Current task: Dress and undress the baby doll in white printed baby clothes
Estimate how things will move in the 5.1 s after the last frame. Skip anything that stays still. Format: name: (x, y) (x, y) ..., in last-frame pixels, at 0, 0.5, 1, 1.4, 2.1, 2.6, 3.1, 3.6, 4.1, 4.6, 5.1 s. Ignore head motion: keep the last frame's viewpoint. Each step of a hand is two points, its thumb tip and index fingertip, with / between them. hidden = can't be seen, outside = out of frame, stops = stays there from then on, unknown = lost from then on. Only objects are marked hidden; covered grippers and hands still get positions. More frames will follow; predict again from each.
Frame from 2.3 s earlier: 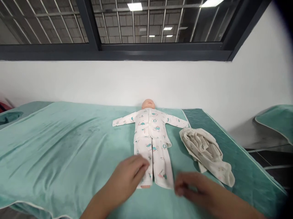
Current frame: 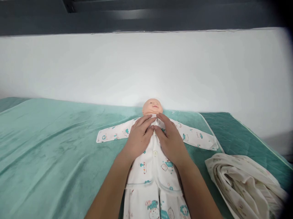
left hand: (152, 126)/(158, 118) (152, 126)/(159, 120) (152, 126)/(157, 118) (152, 126)/(158, 119) (151, 126)/(159, 119) (152, 126)/(161, 120) (152, 126)/(161, 120) (153, 128)/(159, 122) (152, 139)/(155, 135) (156, 135)/(156, 137) (155, 135)/(155, 137)
right hand: (158, 127)/(158, 114) (157, 126)/(154, 118) (158, 126)/(156, 118) (157, 126)/(154, 119) (158, 126)/(156, 121) (159, 126)/(156, 122) (160, 126)/(159, 117) (163, 127)/(161, 123) (165, 148)/(162, 135) (163, 143)/(159, 135) (163, 143)/(158, 136)

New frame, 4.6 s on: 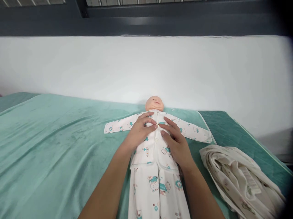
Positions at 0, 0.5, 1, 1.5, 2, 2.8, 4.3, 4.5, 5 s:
left hand: (157, 125)/(157, 127) (156, 125)/(156, 127) (155, 125)/(155, 128) (154, 129)/(156, 129) (158, 139)/(156, 141) (159, 142)/(155, 142) (153, 143)/(154, 144) (155, 142)/(154, 145) (155, 139)/(156, 139)
right hand: (163, 132)/(160, 126) (163, 132)/(159, 126) (164, 131)/(159, 125) (164, 132)/(159, 127) (166, 131)/(165, 136) (164, 134)/(159, 138) (160, 141)/(156, 146) (160, 140)/(156, 144) (162, 137)/(158, 141)

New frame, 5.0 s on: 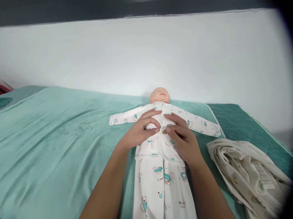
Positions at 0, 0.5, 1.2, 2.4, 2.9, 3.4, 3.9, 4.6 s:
white printed baby shirt: (162, 130) (162, 129) (162, 129) (188, 129) (183, 119) (185, 121) (182, 116) (182, 119)
left hand: (160, 131)/(161, 131) (162, 135)/(162, 134) (163, 133)/(160, 134) (145, 114)/(142, 113) (142, 115)/(140, 121) (127, 116)/(127, 119) (139, 118)/(144, 112) (137, 116)/(142, 107)
right hand: (167, 129)/(163, 133) (167, 129)/(163, 132) (162, 135)/(165, 134) (202, 123)/(203, 125) (183, 122)/(187, 120) (192, 125)/(200, 120) (178, 123)/(183, 116) (183, 129)/(184, 120)

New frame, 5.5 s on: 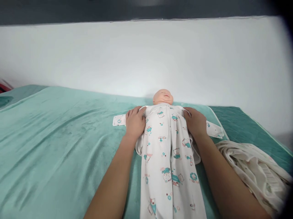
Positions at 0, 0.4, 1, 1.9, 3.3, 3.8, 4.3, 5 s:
white printed baby shirt: (188, 127) (190, 122) (139, 127) (141, 133) (191, 125) (191, 122) (195, 130) (192, 130)
baby doll: (164, 111) (164, 111) (164, 111) (172, 107) (166, 111) (170, 109) (170, 109) (160, 105)
left hand: (141, 117)/(146, 108) (141, 113)/(145, 108) (135, 113)/(136, 109) (130, 114)/(132, 105) (137, 116)/(139, 110) (142, 118)/(146, 109) (194, 118)/(188, 119) (183, 117)/(184, 114)
right hand: (187, 112)/(183, 108) (188, 110)/(185, 105) (145, 114)/(143, 114) (153, 112)/(151, 109) (190, 119)/(191, 113) (192, 117)/(193, 114) (196, 114)/(195, 114) (198, 114)/(196, 114)

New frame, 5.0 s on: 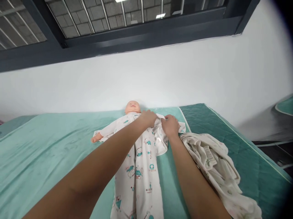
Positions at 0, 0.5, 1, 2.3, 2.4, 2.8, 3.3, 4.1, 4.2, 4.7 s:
white printed baby pants: (139, 170) (139, 170) (139, 170) (131, 168) (131, 168) (131, 172) (132, 175) (133, 176) (133, 177) (135, 179)
baby doll: (133, 117) (131, 116) (122, 115) (129, 123) stops
left hand: (152, 124)/(155, 120) (153, 122)/(156, 119) (141, 117)/(145, 115) (116, 129)/(117, 122) (117, 130)/(118, 123) (122, 132)/(121, 125) (119, 135)/(120, 135) (119, 136)/(116, 144) (119, 137)/(115, 145) (118, 140)/(116, 145)
right hand: (164, 119)/(164, 119) (164, 117)/(164, 118) (166, 118)/(167, 115) (133, 128)/(135, 120) (129, 132)/(132, 120) (127, 137)/(129, 119) (124, 137)/(126, 129) (135, 138)/(135, 140) (134, 137)/(135, 140) (137, 137)/(144, 140)

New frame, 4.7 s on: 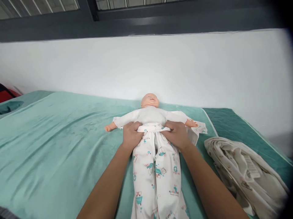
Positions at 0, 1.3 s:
right hand: (163, 129)/(171, 134) (167, 144)/(170, 138)

